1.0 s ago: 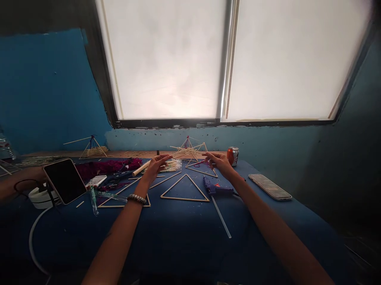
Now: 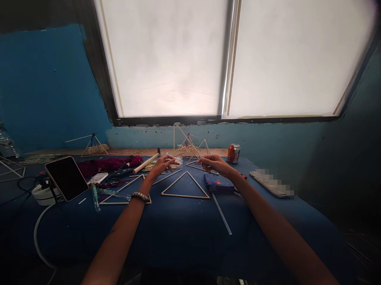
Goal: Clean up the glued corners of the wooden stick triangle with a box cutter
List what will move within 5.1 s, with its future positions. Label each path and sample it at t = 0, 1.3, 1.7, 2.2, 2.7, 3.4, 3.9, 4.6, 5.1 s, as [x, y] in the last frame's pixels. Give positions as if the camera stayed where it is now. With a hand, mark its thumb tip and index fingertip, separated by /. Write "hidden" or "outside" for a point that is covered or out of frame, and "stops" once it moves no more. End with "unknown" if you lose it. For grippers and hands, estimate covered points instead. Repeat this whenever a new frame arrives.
thin wooden stick: [174, 142] [180, 139] [184, 141] [180, 139] [170, 153] [156, 171] [154, 170] [155, 179] [163, 175]
thin wooden stick: [190, 142] [195, 149] [189, 146] [197, 138] [196, 140] [197, 149] [197, 160] [163, 180] [165, 181]
left hand: [176, 159]/[174, 161] [175, 159]/[175, 159] [175, 160]/[175, 160] [171, 155]/[170, 156] [165, 151]/[164, 154] [159, 147]/[160, 154] [157, 145]/[157, 151] [166, 161]/[163, 161] [180, 168]/[176, 167]
right hand: [202, 159]/[197, 165] [199, 162]/[200, 168] [205, 154]/[205, 160] [211, 149]/[208, 155] [212, 148]/[209, 153] [210, 150]/[207, 154] [210, 149]/[209, 156] [172, 164]/[172, 169] [193, 169]/[198, 174]

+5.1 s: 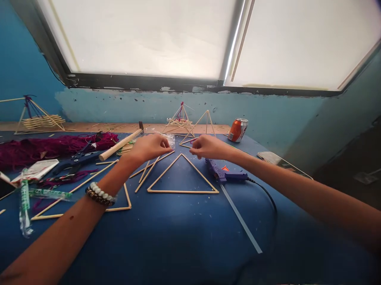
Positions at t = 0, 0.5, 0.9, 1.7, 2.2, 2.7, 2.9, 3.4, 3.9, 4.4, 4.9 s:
green and black box cutter: [241, 154] [241, 154] [241, 154] [241, 154] [241, 154] [241, 154] [241, 154] [246, 154] [326, 147] [360, 175] outside
left hand: [172, 151]/[166, 150] [177, 161]/[173, 162] [178, 161]/[174, 162] [180, 159]/[174, 162] [159, 126]/[158, 129] unknown
right hand: [192, 152]/[199, 159] [188, 160]/[192, 162] [190, 161]/[192, 163] [190, 159]/[192, 160] [185, 140]/[188, 146] [259, 36]/[244, 58] [234, 122]/[233, 128] [237, 145]/[246, 152] [335, 135]/[322, 133] [361, 169]/[358, 155] [350, 180]/[380, 160]

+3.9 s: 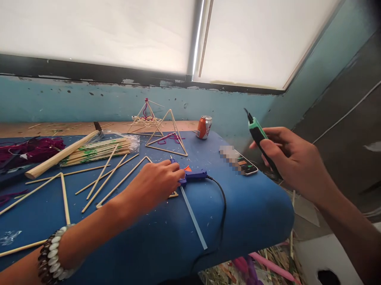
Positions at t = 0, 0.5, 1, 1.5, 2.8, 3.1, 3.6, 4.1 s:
green and black box cutter: [263, 145] [283, 165] [290, 169] [239, 206] [208, 198] [208, 196] [210, 200] [209, 210]
left hand: [177, 181]/[180, 180] [181, 182]/[182, 182] [168, 180]/[165, 183] [160, 195]/[158, 198] [161, 195]/[161, 199] [167, 194]/[166, 199] [171, 193]/[169, 198] [170, 192]/[170, 198]
right hand: [261, 141]/[255, 137] [276, 167]/[277, 154] [266, 180]/[284, 162] [245, 204]/[231, 196] [215, 199]/[206, 192] [215, 197]/[205, 191] [213, 203]/[203, 194] [214, 216]/[196, 197]

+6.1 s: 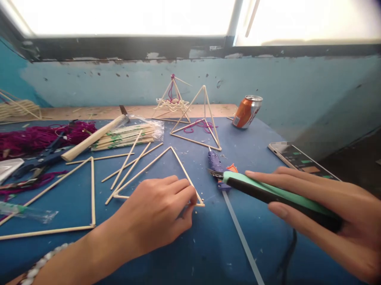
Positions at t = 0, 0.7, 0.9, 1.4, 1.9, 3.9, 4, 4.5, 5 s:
green and black box cutter: [277, 198] [200, 147] [204, 148] [211, 152] [214, 154] [282, 176] [289, 182] [301, 240] [305, 235]
wooden stick triangle: [164, 183] [169, 185] [168, 185] [166, 186] [169, 175] [157, 196] [158, 196] [154, 196] [154, 196]
left hand: [188, 202]/[190, 208] [161, 159]/[156, 158] [165, 161]/[162, 161] [167, 202]/[164, 207] [161, 183]/[160, 189] [156, 227]/[156, 222] [159, 227]/[162, 224] [257, 275]/[252, 262] [255, 283]/outside
right hand: [264, 202]/[241, 172] [203, 150]/[196, 145] [207, 151]/[200, 144] [217, 156]/[208, 147] [216, 156]/[208, 148] [291, 165]/[259, 169] [297, 167]/[263, 167] [333, 225]/[277, 242] [337, 221]/[278, 239]

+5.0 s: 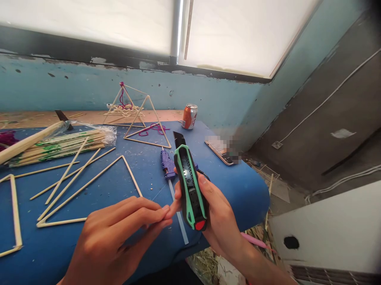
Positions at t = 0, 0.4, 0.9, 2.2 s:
green and black box cutter: [190, 184] [190, 183] [180, 189] [184, 141]
left hand: [165, 220]/[165, 225] [161, 215]/[169, 222] [148, 205]/[147, 211] [120, 219]/[127, 221]
right hand: [201, 172]/[179, 192] [201, 172]/[178, 192] [194, 182]/[169, 197] [188, 141]/[190, 140]

